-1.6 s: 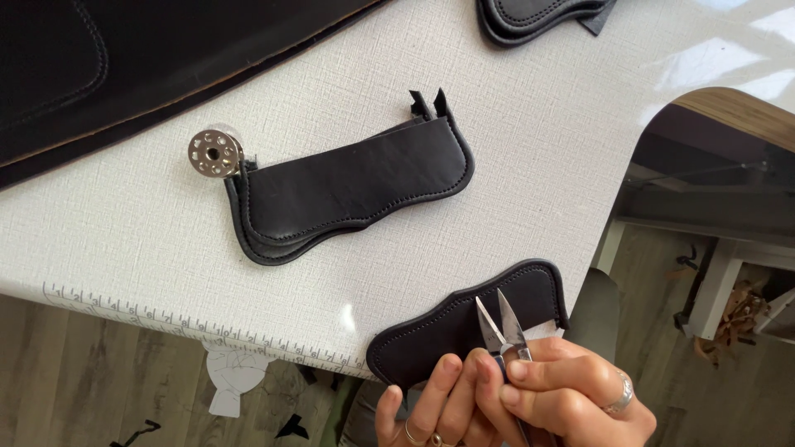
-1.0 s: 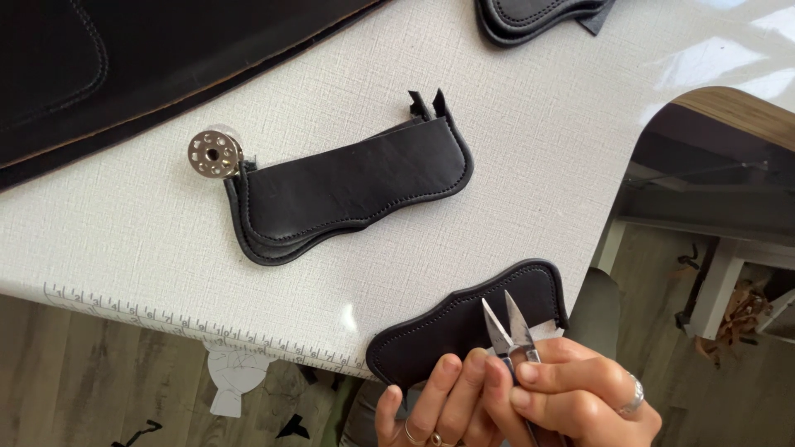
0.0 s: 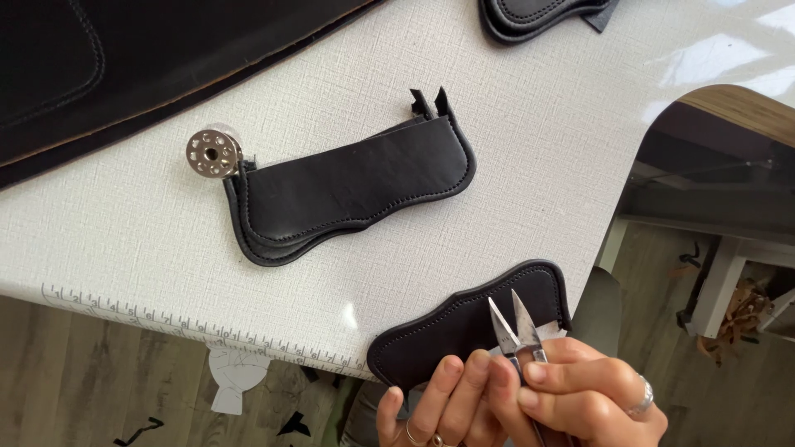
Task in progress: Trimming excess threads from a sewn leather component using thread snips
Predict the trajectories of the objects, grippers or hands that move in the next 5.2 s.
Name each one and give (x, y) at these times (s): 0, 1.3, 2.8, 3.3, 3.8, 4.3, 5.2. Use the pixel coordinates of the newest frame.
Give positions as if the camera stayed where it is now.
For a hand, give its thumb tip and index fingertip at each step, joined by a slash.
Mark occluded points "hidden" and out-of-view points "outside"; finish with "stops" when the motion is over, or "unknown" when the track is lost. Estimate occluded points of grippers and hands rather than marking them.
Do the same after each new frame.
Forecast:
metal thread snips: (519, 345) (556, 396) (498, 348) (499, 348) (498, 346) (503, 344) (493, 346)
left hand: (511, 375)/(503, 369) outside/(467, 378) (514, 392)/(494, 375) (508, 388)/(492, 374) (511, 383)/(493, 374) (507, 383)/(496, 373) (498, 399)/(494, 375)
right hand: (490, 358)/(510, 399) (552, 414)/(576, 434) (478, 362)/(508, 406) (476, 364)/(511, 411) (475, 359)/(516, 411) (484, 363)/(519, 410) (473, 363)/(511, 410)

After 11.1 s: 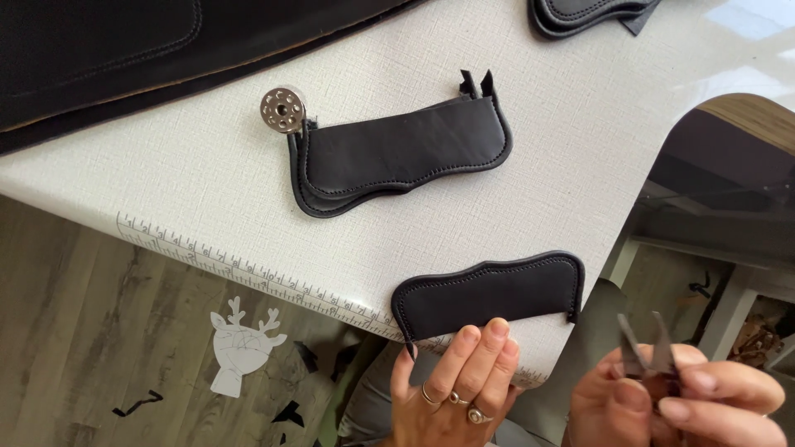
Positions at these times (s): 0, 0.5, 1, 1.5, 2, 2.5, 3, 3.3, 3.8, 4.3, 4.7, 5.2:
metal thread snips: (650, 370) (486, 349) (481, 335) (478, 331) (477, 328) (479, 327) (482, 327) (482, 326) (483, 328) (480, 324) (485, 339) (477, 344)
black stitched leather flap: (488, 294) (488, 294) (489, 306) (486, 305) (486, 302) (483, 302) (479, 298) (481, 298) (479, 296) (478, 294) (472, 285) (472, 285)
left hand: (522, 372)/(512, 347) (506, 384)/(500, 349) (504, 382)/(484, 366) (505, 379)/(486, 375) (512, 385)/(484, 379) (513, 379)/(485, 379) (510, 373)/(484, 372) (513, 374)/(486, 376) (514, 381)/(484, 372) (504, 385)/(485, 376) (499, 387)/(479, 367) (502, 383)/(482, 380)
right hand: (640, 347)/(662, 394) (458, 383)/(475, 388) (451, 367)/(470, 377) (459, 369)/(468, 376) (449, 363)/(468, 373) (453, 363)/(470, 374) (457, 363)/(473, 375) (461, 363)/(472, 374) (457, 364)/(474, 377) (458, 364)/(472, 372) (447, 365)/(471, 384) (440, 367)/(466, 394)

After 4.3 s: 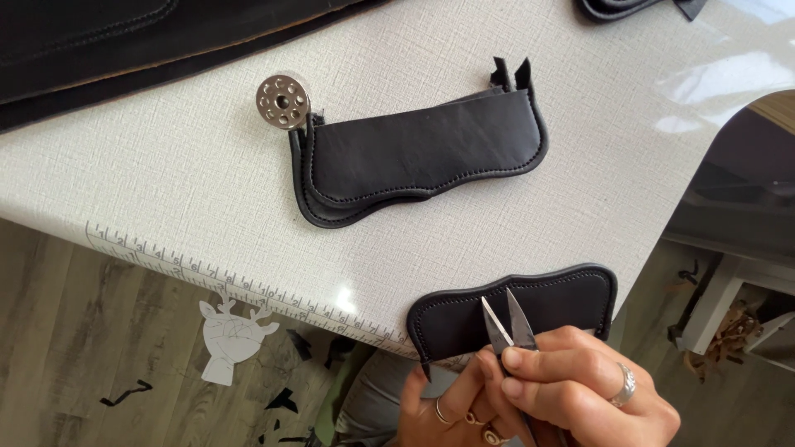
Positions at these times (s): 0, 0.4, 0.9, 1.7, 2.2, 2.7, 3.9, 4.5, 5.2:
metal thread snips: (512, 341) (515, 357) (506, 362) (495, 358) (491, 353) (486, 352) (488, 346) (497, 351) (500, 350)
left hand: (524, 395)/(505, 386) (519, 398)/(499, 378) (521, 392)/(502, 390) (444, 382)/(507, 380) (472, 380)/(498, 385) (487, 380)/(493, 381) (516, 376)/(489, 391) (515, 383)/(489, 394) (520, 383)/(497, 392)
right hand: (490, 387)/(503, 393) (475, 384)/(502, 406) (466, 386)/(496, 417) (456, 378)/(481, 398) (452, 392)/(476, 396) (445, 380)/(474, 396) (449, 380)/(477, 396) (457, 396)/(484, 399) (460, 393)/(489, 400)

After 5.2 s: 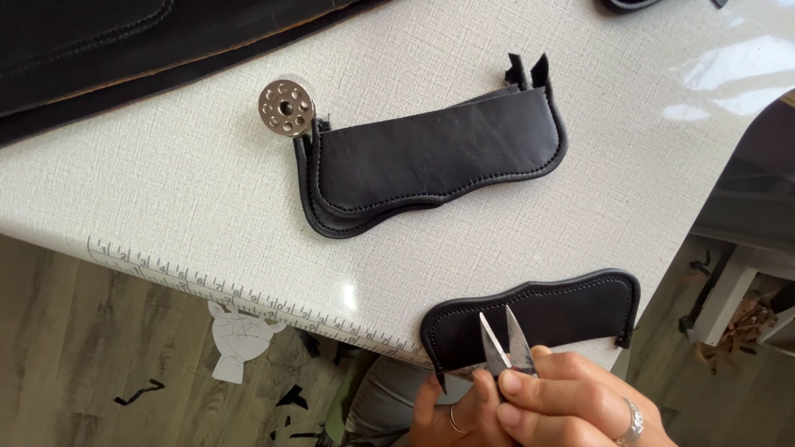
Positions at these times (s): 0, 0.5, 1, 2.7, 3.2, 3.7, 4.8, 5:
metal thread snips: (508, 360) (509, 360) (510, 355) (585, 402) (573, 392) (687, 389) (559, 341) (555, 343)
black stitched leather flap: (530, 318) (530, 318) (530, 318) (530, 318) (530, 318) (530, 318) (492, 319) (492, 324)
left hand: (529, 387)/(506, 399) (534, 381)/(505, 398) (535, 380)/(507, 396) (569, 396)/(565, 397) (563, 390)/(561, 392) unknown
right hand: (467, 405)/(497, 413) (468, 407)/(498, 410) (471, 399)/(499, 408) (585, 428)/(595, 424) (560, 426)/(562, 418) (664, 369)/(670, 421) (524, 389)/(550, 386) (532, 403)/(550, 391)

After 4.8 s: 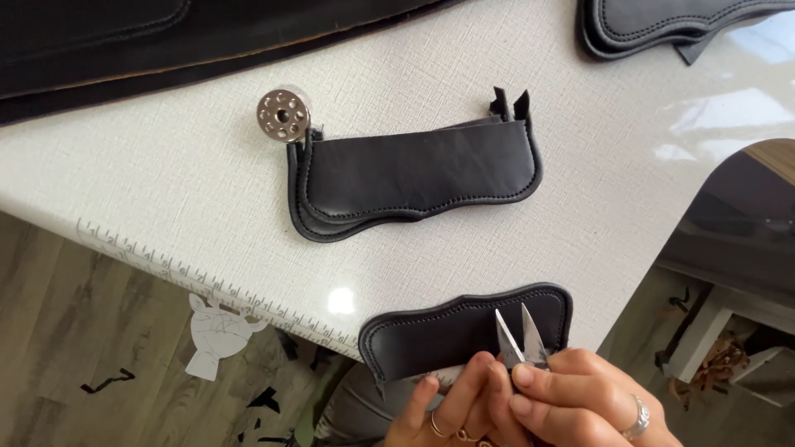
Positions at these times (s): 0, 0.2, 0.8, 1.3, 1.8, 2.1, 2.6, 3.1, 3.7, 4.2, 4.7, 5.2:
metal thread snips: (524, 356) (521, 358) (520, 356) (525, 356) (523, 353) (527, 355) (528, 352) (534, 357) (532, 347) (535, 349) (543, 350) (544, 344)
left hand: (519, 387)/(505, 385) (513, 382)/(504, 386) (525, 385)/(506, 389) (517, 382)/(508, 386) (519, 388)/(505, 390) (522, 388)/(507, 387) (525, 393)/(510, 386) (525, 387)/(511, 376) (526, 385)/(512, 378) (527, 384)/(509, 379) (528, 381)/(517, 368) (526, 384)/(518, 367)
right hand: (487, 400)/(511, 399) (494, 415)/(511, 404) (493, 410)/(507, 403) (488, 402)/(513, 406) (489, 399)/(510, 404) (489, 393)/(513, 405) (498, 392)/(514, 399) (492, 392)/(520, 403) (493, 376)/(519, 392) (498, 380)/(520, 395) (502, 387)/(529, 394) (500, 369)/(528, 391)

